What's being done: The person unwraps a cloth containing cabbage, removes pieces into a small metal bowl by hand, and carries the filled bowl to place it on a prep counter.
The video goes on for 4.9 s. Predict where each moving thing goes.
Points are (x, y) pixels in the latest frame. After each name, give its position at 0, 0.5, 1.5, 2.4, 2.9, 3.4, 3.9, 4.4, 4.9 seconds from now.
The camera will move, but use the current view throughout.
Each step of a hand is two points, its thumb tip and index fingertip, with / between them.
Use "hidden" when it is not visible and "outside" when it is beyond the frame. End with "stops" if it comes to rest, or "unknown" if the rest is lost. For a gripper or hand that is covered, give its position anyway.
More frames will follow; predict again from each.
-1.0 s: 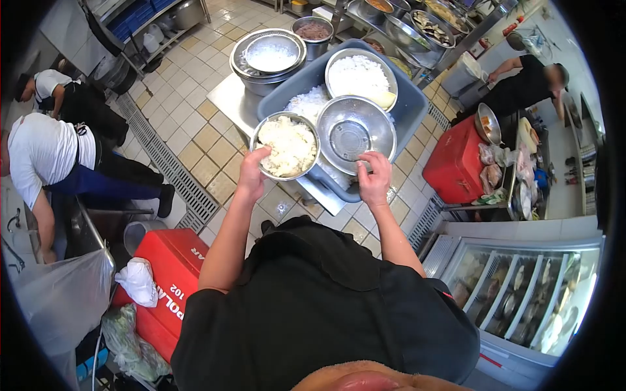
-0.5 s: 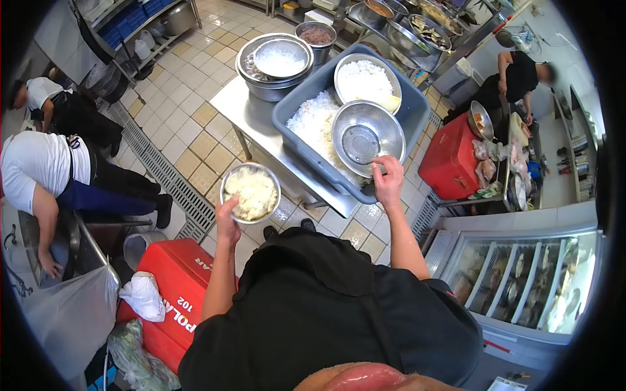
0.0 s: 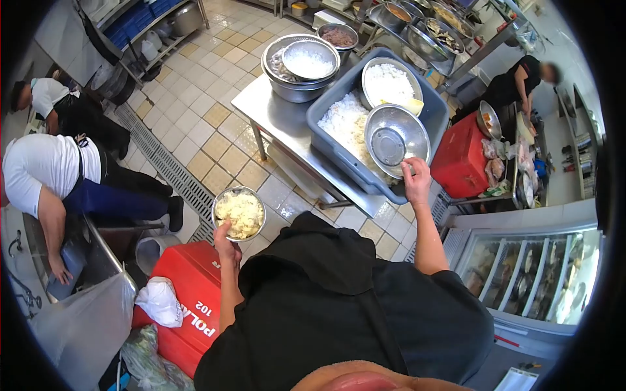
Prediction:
small metal bowl of pale chopped cabbage: (239, 214) (227, 130) (216, 28) (174, 18) (162, 26) outside outside outside outside
left hand: (227, 221)/(228, 212) (214, 145)/(220, 140) (219, 52)/(229, 54) (173, 38)/(179, 39) (157, 38)/(160, 41) outside outside outside outside
right hand: (404, 165)/(407, 163) (405, 163)/(409, 158) (309, 91)/(314, 88) (208, 54)/(216, 51) (230, 18)/(238, 20) (260, 44)/(260, 46) (273, 10)/(273, 14) outside outside

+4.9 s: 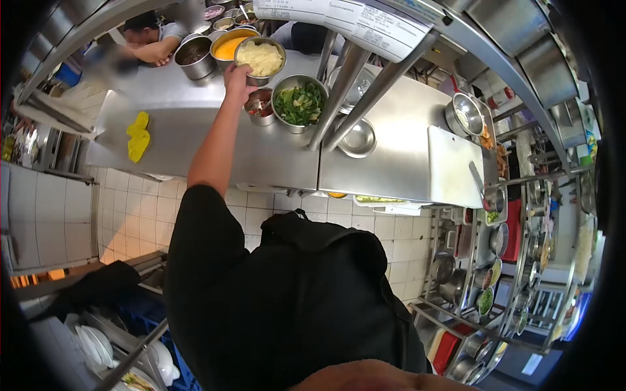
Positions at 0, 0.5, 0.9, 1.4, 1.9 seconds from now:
small metal bowl of pale chopped cabbage: (260, 59) (287, 64) (291, 71) stops
metal bowl of leafy greens: (299, 103) (299, 103) (299, 103) (292, 75) (290, 63)
left hand: (250, 70)/(242, 63) (278, 71)/(273, 70) (283, 71)/(276, 75) (267, 72)/(267, 71) (271, 64)/(271, 68)
right hand: (376, 289)/(374, 288) (359, 293)/(358, 292) (355, 297)/(355, 296) (359, 291)/(361, 285) (352, 298)/(349, 297)

